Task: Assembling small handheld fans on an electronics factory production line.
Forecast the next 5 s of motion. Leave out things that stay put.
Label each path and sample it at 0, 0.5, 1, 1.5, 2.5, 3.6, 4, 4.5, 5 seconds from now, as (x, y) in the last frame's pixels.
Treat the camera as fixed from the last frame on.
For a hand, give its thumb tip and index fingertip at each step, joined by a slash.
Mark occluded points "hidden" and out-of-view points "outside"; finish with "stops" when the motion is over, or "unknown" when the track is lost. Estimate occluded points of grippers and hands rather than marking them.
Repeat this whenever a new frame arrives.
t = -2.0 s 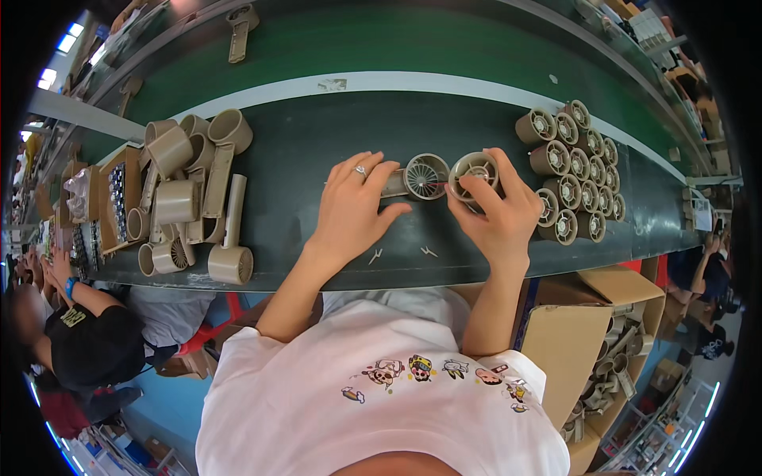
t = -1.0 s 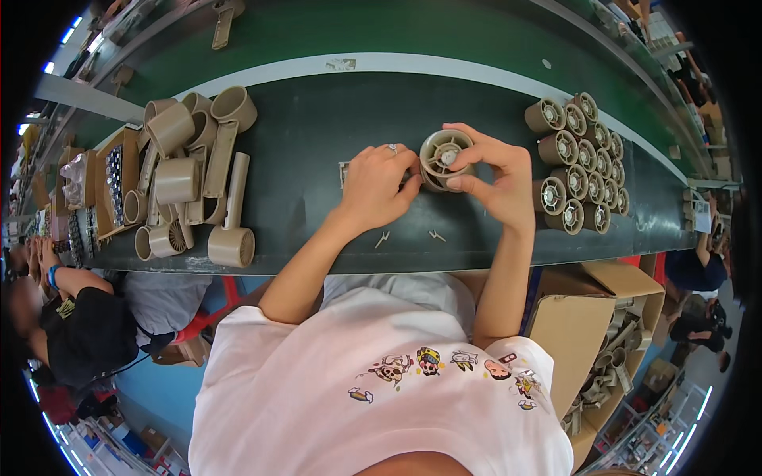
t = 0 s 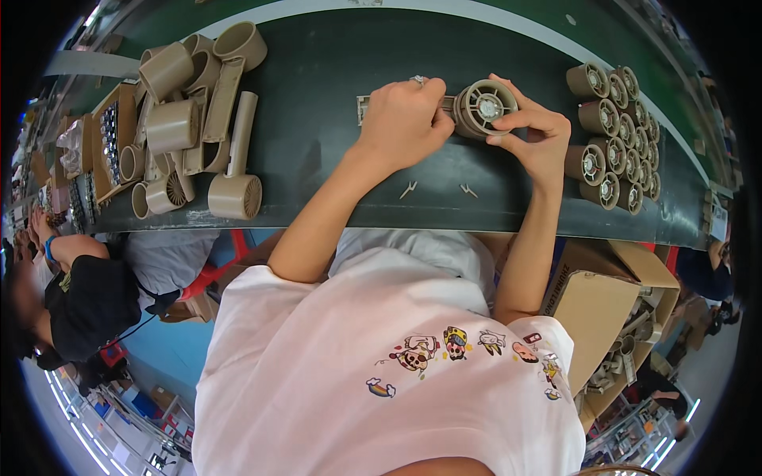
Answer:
beige fan housing with handle: (456, 112) (451, 108) (462, 94) outside outside stops
round fan motor insert with wire: (488, 107) (479, 104) (508, 83) outside hidden hidden hidden hidden hidden
beige fan housing with handle: (237, 178) (237, 178) (237, 178) (237, 178) (242, 173) (385, 122) (439, 124) (481, 107) (481, 107)
round fan motor insert with wire: (587, 80) (587, 80) (587, 80) (587, 80) (549, 79) (536, 91) (538, 111) (550, 134) (543, 151)
left hand: (438, 110)/(427, 109) (425, 109)/(415, 108) (404, 115)/(394, 109) outside (257, 206)/(222, 178) (377, 170)/(364, 109) (408, 146)/(425, 101) (490, 129)/(530, 95) (472, 124)/(459, 150)
right hand: (488, 141)/(493, 122) (483, 141)/(488, 123) (471, 135)/(474, 116) (508, 107)/(515, 94) (553, 81)/(555, 42) (508, 97)/(561, 64) (526, 120)/(545, 91) (529, 134)/(568, 99) (504, 158)/(559, 128)

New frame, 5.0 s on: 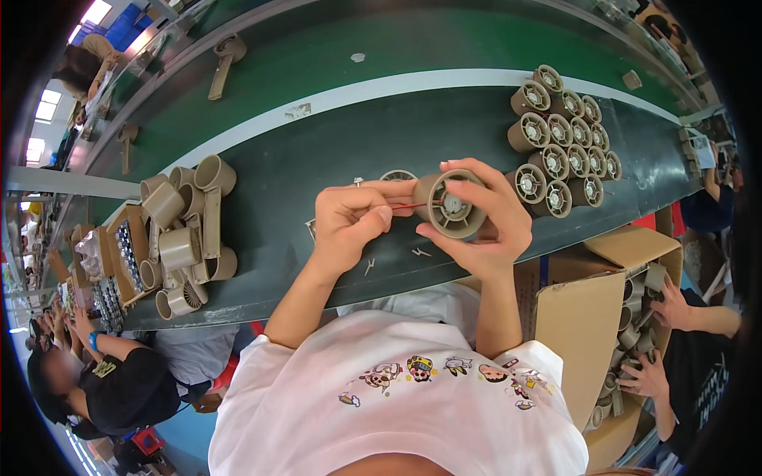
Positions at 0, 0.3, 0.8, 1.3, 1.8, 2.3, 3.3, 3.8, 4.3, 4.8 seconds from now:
beige fan housing with handle: (396, 183) (396, 183) (396, 183) (386, 196) (396, 193) (399, 193) (396, 189) (395, 191) (397, 190) (403, 192)
round fan motor insert with wire: (451, 203) (444, 204) (444, 207) (434, 184) (420, 190) (417, 183) (420, 183) (418, 182) (421, 181) (425, 183)
left hand: (386, 206)/(384, 229) (373, 210)/(392, 215) (373, 212)/(377, 236) (377, 212)/(364, 180) (385, 215)/(382, 190) (389, 208)/(388, 203) (382, 199)/(377, 199) (373, 200)/(369, 198) (385, 197)/(378, 197) (389, 196)/(385, 197)
right hand: (420, 223)/(447, 182) (413, 231)/(432, 199) (417, 218)/(434, 198) (426, 201)/(423, 185) (418, 208)/(413, 193) (419, 217)/(415, 190) (426, 220)/(426, 202) (426, 213)/(426, 200) (428, 214)/(429, 199) (435, 214)/(434, 198)

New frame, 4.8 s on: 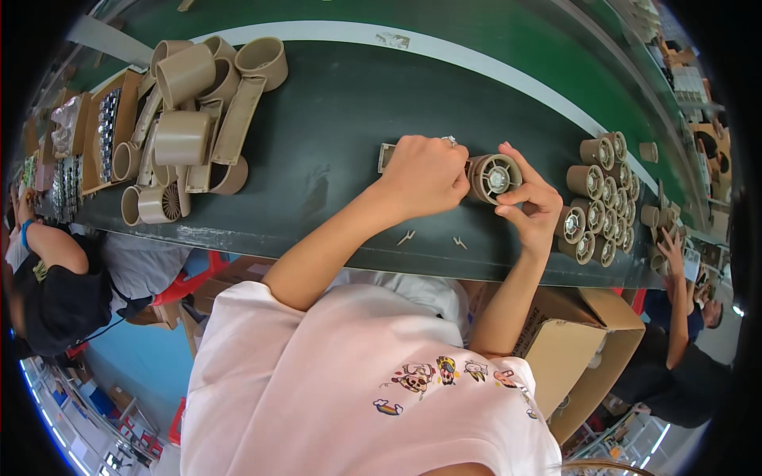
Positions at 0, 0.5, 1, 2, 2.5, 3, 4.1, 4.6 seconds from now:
beige fan housing with handle: (472, 176) (475, 174) (480, 165) outside outside hidden outside outside
round fan motor insert with wire: (497, 178) (511, 180) (543, 188) outside outside hidden outside outside
left hand: (454, 173)/(447, 171) (435, 165)/(424, 167) (400, 144)/(389, 144) outside outside outside outside outside
right hand: (492, 212)/(499, 197) (484, 208)/(492, 199) (459, 178)/(468, 170) (466, 142)/(469, 144) (463, 140)/(468, 140) (462, 140)/(465, 139) (462, 149)/(469, 151) (467, 150)/(472, 150)

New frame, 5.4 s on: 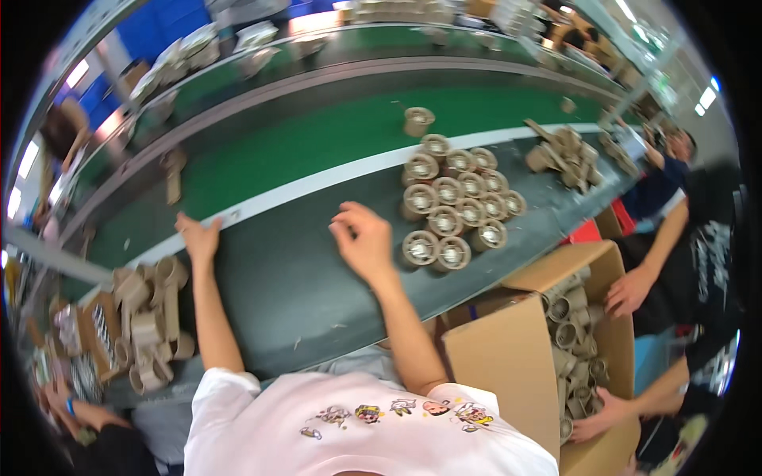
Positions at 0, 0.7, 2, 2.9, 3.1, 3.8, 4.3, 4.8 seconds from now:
beige fan housing with handle: (170, 282) (181, 268) (266, 245) (308, 269) (318, 274) (301, 265) stops
round fan motor insert with wire: (418, 121) (418, 121) (399, 122) (386, 195) (391, 226) (355, 283) (377, 279) (382, 279)
left hand: (217, 219)/(179, 214) (186, 300)/(178, 294) (244, 264)/(271, 272) (287, 283)/(290, 286) (294, 285)/(298, 282) (298, 298)/(305, 298) (291, 294)/(295, 312) (291, 294)/(294, 314)
right hand: (334, 225)/(337, 220) (346, 204)/(347, 198) (369, 128)/(399, 104) (338, 218)/(352, 182) (343, 248)/(356, 211) (311, 304)/(309, 269) (319, 305)/(318, 279) (321, 296)/(319, 278)

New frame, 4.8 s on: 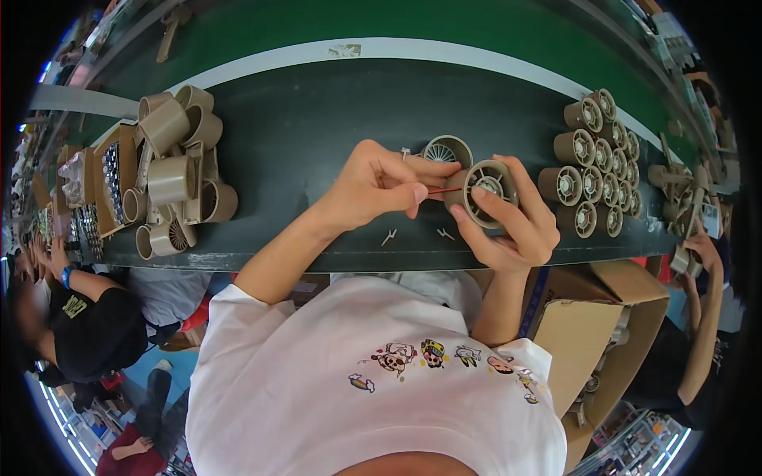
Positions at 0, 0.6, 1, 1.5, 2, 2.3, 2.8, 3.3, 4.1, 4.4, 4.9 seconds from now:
beige fan housing with handle: (444, 155) (433, 162) (439, 168) (438, 169) (442, 173) (445, 171) (442, 173) (443, 171) (427, 173) (420, 176) (452, 196)
round fan motor insert with wire: (483, 193) (494, 161) (477, 164) (466, 167) (470, 159) (475, 167) (471, 171) (476, 164) (450, 168) (442, 169) (466, 194)
left hand: (423, 187)/(412, 212) (431, 177)/(405, 145) (417, 180)/(420, 153) (430, 182)/(428, 173) (424, 175)/(424, 169) (427, 177)/(421, 171) (423, 172)/(417, 166) (424, 166)/(416, 161) (388, 174)/(383, 171) (381, 185)/(380, 180) (392, 215)/(390, 216)
right hand: (459, 204)/(480, 186) (481, 177)/(484, 163) (473, 185)/(469, 168) (460, 191)/(459, 175) (453, 197)/(468, 164) (467, 209)/(473, 174) (469, 208)/(470, 173) (474, 192)/(480, 165) (452, 184)/(454, 172) (449, 184)/(447, 174) (457, 211)/(467, 206)

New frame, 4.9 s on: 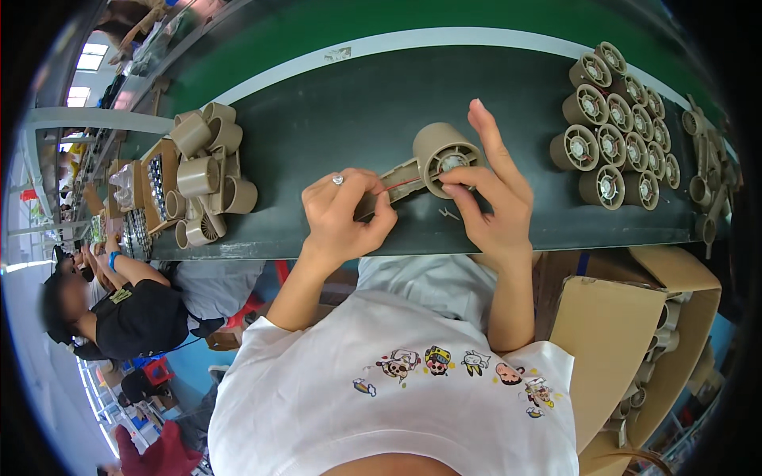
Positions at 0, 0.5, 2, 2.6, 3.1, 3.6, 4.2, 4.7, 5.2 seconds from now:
beige fan housing with handle: (426, 163) (429, 162) (399, 182) (393, 174) (395, 168) (388, 87) outside outside outside
round fan motor insert with wire: (452, 164) (454, 164) (416, 190) (412, 187) (420, 159) (399, 68) outside outside outside
beige fan housing with handle: (190, 133) (190, 133) (190, 133) (190, 133) (190, 133) (190, 133) (190, 133) (190, 133) (168, 120)
round fan motor insert with wire: (574, 149) (574, 149) (574, 149) (574, 149) (574, 149) (574, 149) (574, 149) (573, 146) (544, 141)
left hand: (381, 193)/(375, 193) (382, 204)/(376, 203) (378, 224)/(370, 223) (375, 221)/(367, 220) (380, 205)/(372, 201) (364, 117)/(369, 122) (337, 12)/(321, 3) (202, 145)/(176, 138) (186, 124)/(165, 117)
right hand: (445, 183)/(451, 175) (454, 178)/(459, 179) (453, 214)/(456, 203) (443, 209)/(452, 200) (456, 180)/(464, 174) (507, 161)/(513, 155) (579, 155)/(610, 156) (563, 152)/(584, 147) (525, 147)/(541, 147)

